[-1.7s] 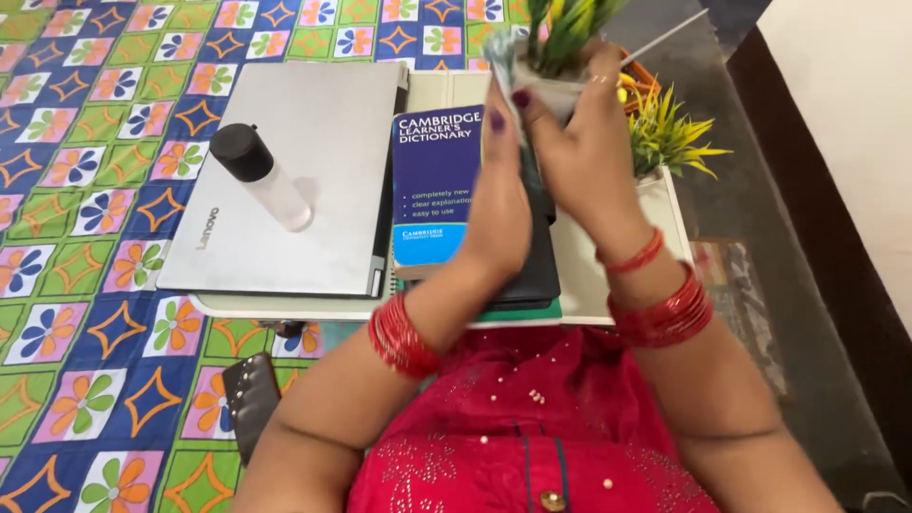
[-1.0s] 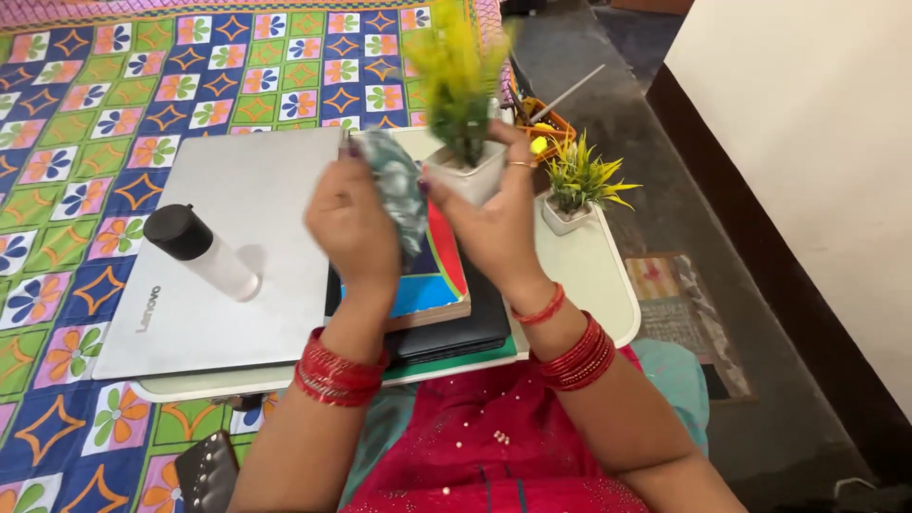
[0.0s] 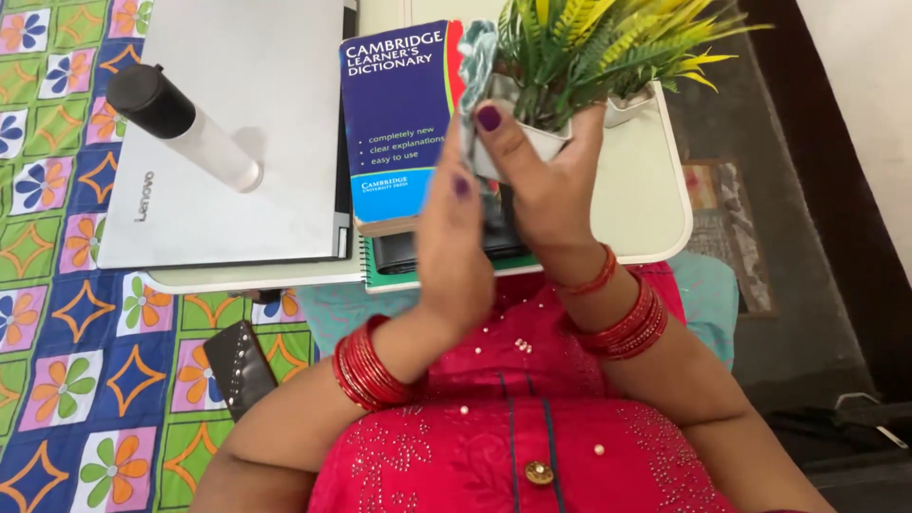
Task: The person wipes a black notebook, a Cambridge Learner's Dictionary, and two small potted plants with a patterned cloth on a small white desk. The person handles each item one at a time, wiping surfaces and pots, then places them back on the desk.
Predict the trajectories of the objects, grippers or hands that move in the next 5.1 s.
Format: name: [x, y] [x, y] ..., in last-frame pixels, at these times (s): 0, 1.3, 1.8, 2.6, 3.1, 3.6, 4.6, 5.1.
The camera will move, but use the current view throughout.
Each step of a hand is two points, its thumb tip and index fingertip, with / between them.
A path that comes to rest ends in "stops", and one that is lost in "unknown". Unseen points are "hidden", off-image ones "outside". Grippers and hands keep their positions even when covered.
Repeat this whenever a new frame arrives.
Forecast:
small potted plant in white pot: [556, 78] [508, 72] [569, 34] [524, 39] [543, 25] [419, 82] outside outside
patterned cloth: [477, 93] [456, 217] [494, 169] [439, 50] [458, 84] [449, 98] [437, 116] [436, 114]
left hand: [456, 171]/[460, 104] [426, 159]/[425, 107] [448, 179]/[471, 131] [441, 105]/[438, 55] [452, 120]/[443, 67] [394, 117]/[411, 111] [416, 161]/[435, 123] [419, 155]/[438, 120]
right hand: [487, 115]/[538, 64] [447, 137]/[510, 78] [486, 99]/[560, 43] [459, 110]/[457, 89] [476, 105]/[500, 52] [422, 161]/[468, 56] [432, 2]/outside [427, 22]/outside

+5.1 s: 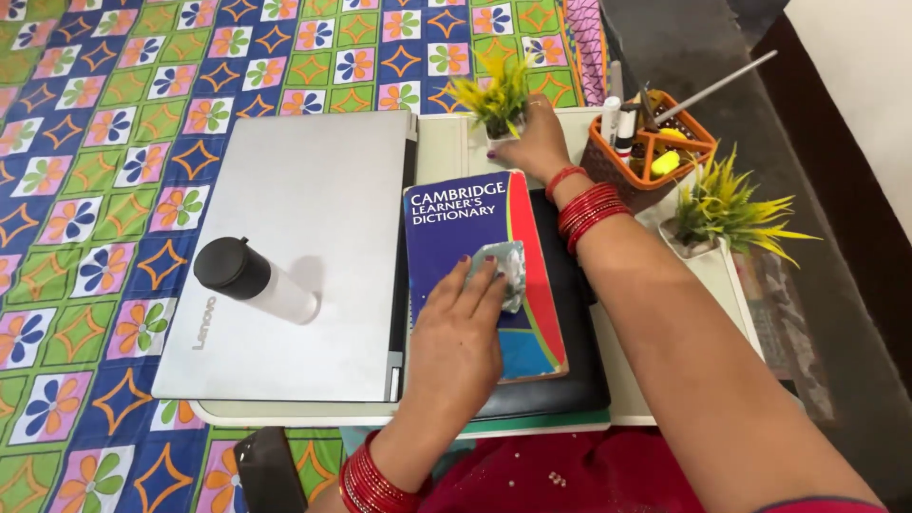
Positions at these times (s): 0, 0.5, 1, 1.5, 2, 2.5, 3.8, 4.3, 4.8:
small potted plant in white pot: [499, 103] [497, 110] [494, 101] [503, 110] [516, 146] stops
small potted plant in white pot: [708, 217] [708, 217] [708, 217] [708, 217] [708, 217] [696, 205] [508, 191] [472, 231] [483, 229]
patterned cloth: [503, 272] [502, 275] [504, 274] [505, 272] [502, 265] [499, 268] [471, 250] [462, 308] [470, 309]
left hand: [483, 312]/[505, 278] [483, 315]/[505, 279] [486, 320]/[507, 286] [486, 315]/[507, 282] [478, 303]/[501, 274] [477, 306]/[500, 277] [477, 306]/[471, 252] [417, 306]/[442, 256] [448, 314]/[443, 258]
right hand: [485, 154]/[516, 105] [490, 150]/[534, 86] [513, 141]/[522, 113] [519, 160]/[516, 125] [750, 203]/outside [654, 244]/[724, 209] [484, 275]/[513, 224] [471, 294]/[502, 230] [474, 288]/[505, 229]

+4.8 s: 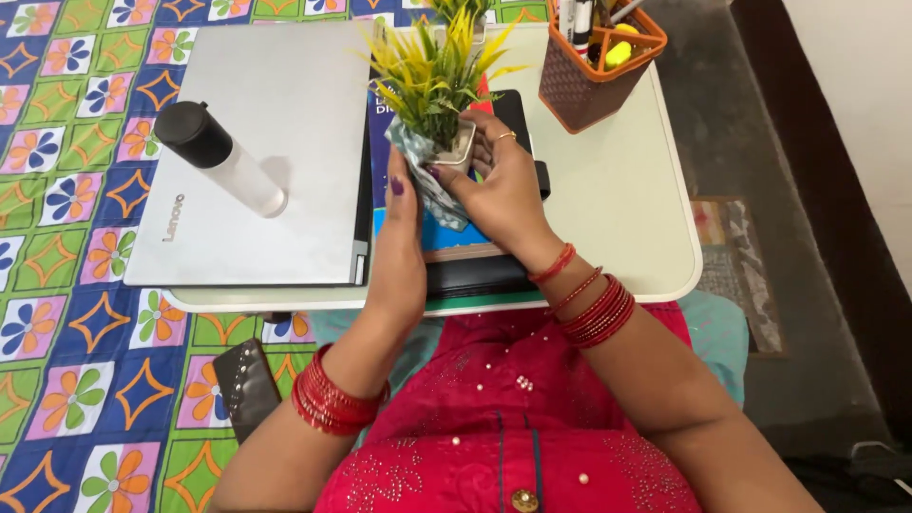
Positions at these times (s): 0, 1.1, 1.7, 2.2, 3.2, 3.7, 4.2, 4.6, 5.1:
small potted plant in white pot: [437, 105] [454, 108] [428, 112] [424, 118] [426, 115] [425, 117] [416, 124] [431, 122] [436, 116]
patterned cloth: [423, 174] [424, 159] [420, 179] [427, 206] [429, 196] [439, 203] [416, 200] [421, 187] [411, 166]
left hand: [400, 166]/[400, 132] [445, 188]/[414, 145] [420, 188]/[389, 144] [405, 161]/[392, 135] [417, 167]/[386, 137] [433, 190]/[385, 152] [409, 156]/[387, 126] [406, 152]/[386, 120] [427, 183]/[393, 147]
right hand: [431, 171]/[460, 114] [436, 167]/[475, 124] [428, 178]/[452, 126] [425, 182]/[447, 129] [432, 181]/[453, 127] [433, 180]/[452, 132] [424, 193]/[446, 143] [426, 186]/[457, 145] [426, 183]/[466, 141]

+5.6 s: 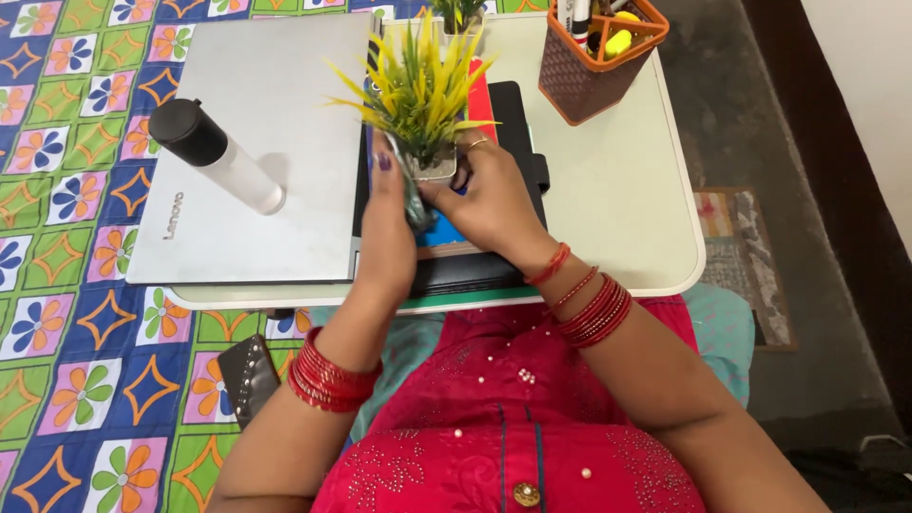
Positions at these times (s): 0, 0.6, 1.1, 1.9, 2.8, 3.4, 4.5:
patterned cloth: [412, 197] [409, 196] [409, 192] [427, 201] [391, 169] [383, 159] [385, 158]
left hand: [387, 126]/[381, 106] [377, 122]/[378, 110] [375, 126]/[366, 109] [424, 193]/[368, 147] [383, 185]/[398, 131] [379, 166]/[391, 145] [387, 166]/[398, 149]
right hand: [414, 185]/[449, 170] [422, 187]/[442, 151] [422, 190]/[446, 150] [435, 183]/[448, 137] [410, 188]/[441, 132] [410, 191]/[441, 137] [409, 188]/[445, 141]

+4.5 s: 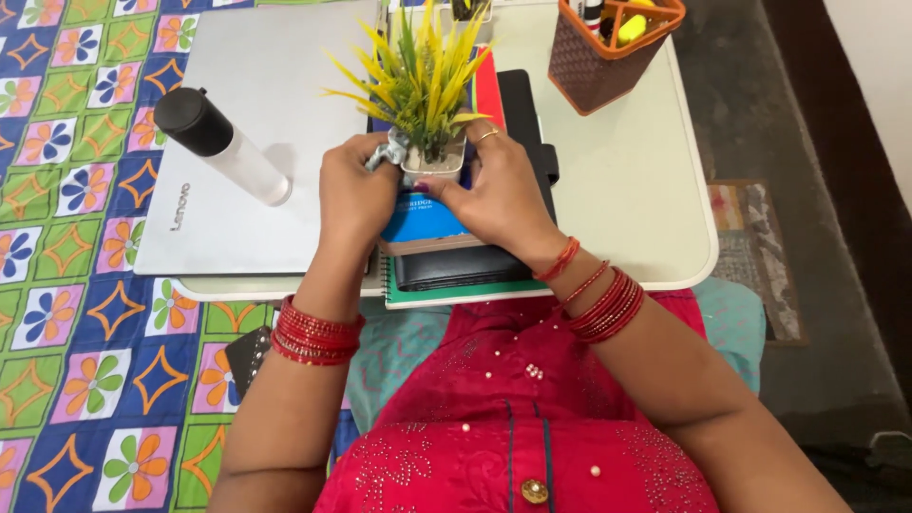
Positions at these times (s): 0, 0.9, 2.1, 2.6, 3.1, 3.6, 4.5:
small potted plant in white pot: [426, 111] [445, 107] [511, 120] [471, 148] [472, 132] [462, 150] [488, 131]
patterned cloth: [389, 150] [385, 147] [388, 160] [406, 152] [406, 167] [403, 171] [405, 182]
left hand: [392, 157]/[402, 140] [391, 160]/[377, 139] [397, 152]/[399, 149] [412, 147]/[412, 136] [452, 175]/[427, 141] [455, 184]/[414, 127] [463, 185]/[406, 146]
right hand: [413, 179]/[450, 131] [414, 176]/[464, 126] [423, 198]/[462, 114] [392, 198]/[443, 156] [415, 182]/[434, 162] [471, 140]/[455, 133] [434, 188]/[435, 153]

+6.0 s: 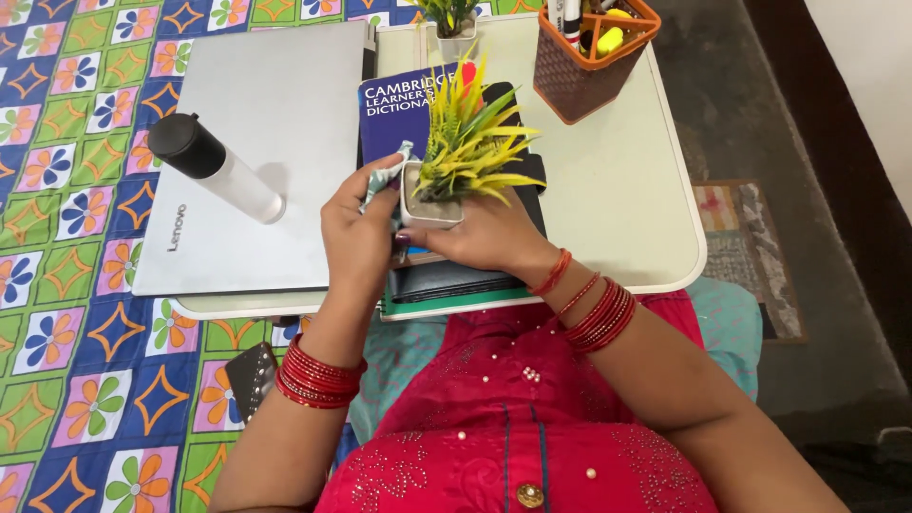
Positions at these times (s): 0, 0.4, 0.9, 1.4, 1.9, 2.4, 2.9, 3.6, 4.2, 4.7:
small potted plant in white pot: [456, 162] [471, 144] [440, 164] [470, 147] [471, 143] [473, 140] [456, 139] [439, 127] [454, 120] [448, 131]
patterned cloth: [385, 180] [388, 187] [398, 170] [416, 201] [418, 198] [409, 213] [399, 195] [412, 222] [420, 207] [403, 210]
left hand: [391, 190]/[398, 156] [393, 195]/[395, 158] [395, 196]/[403, 143] [400, 213]/[414, 154] [392, 187]/[419, 144] [405, 246]/[405, 165] [393, 208]/[408, 196] [428, 210]/[407, 203] [449, 209]/[416, 198] [415, 205]/[408, 191]
right hand: [384, 228]/[415, 182] [391, 203]/[424, 171] [398, 208]/[415, 180] [397, 192]/[425, 178] [412, 192]/[425, 166] [411, 192]/[427, 163] [419, 194]/[436, 167] [426, 198]/[452, 157] [440, 171]/[433, 135] [419, 167]/[432, 162]

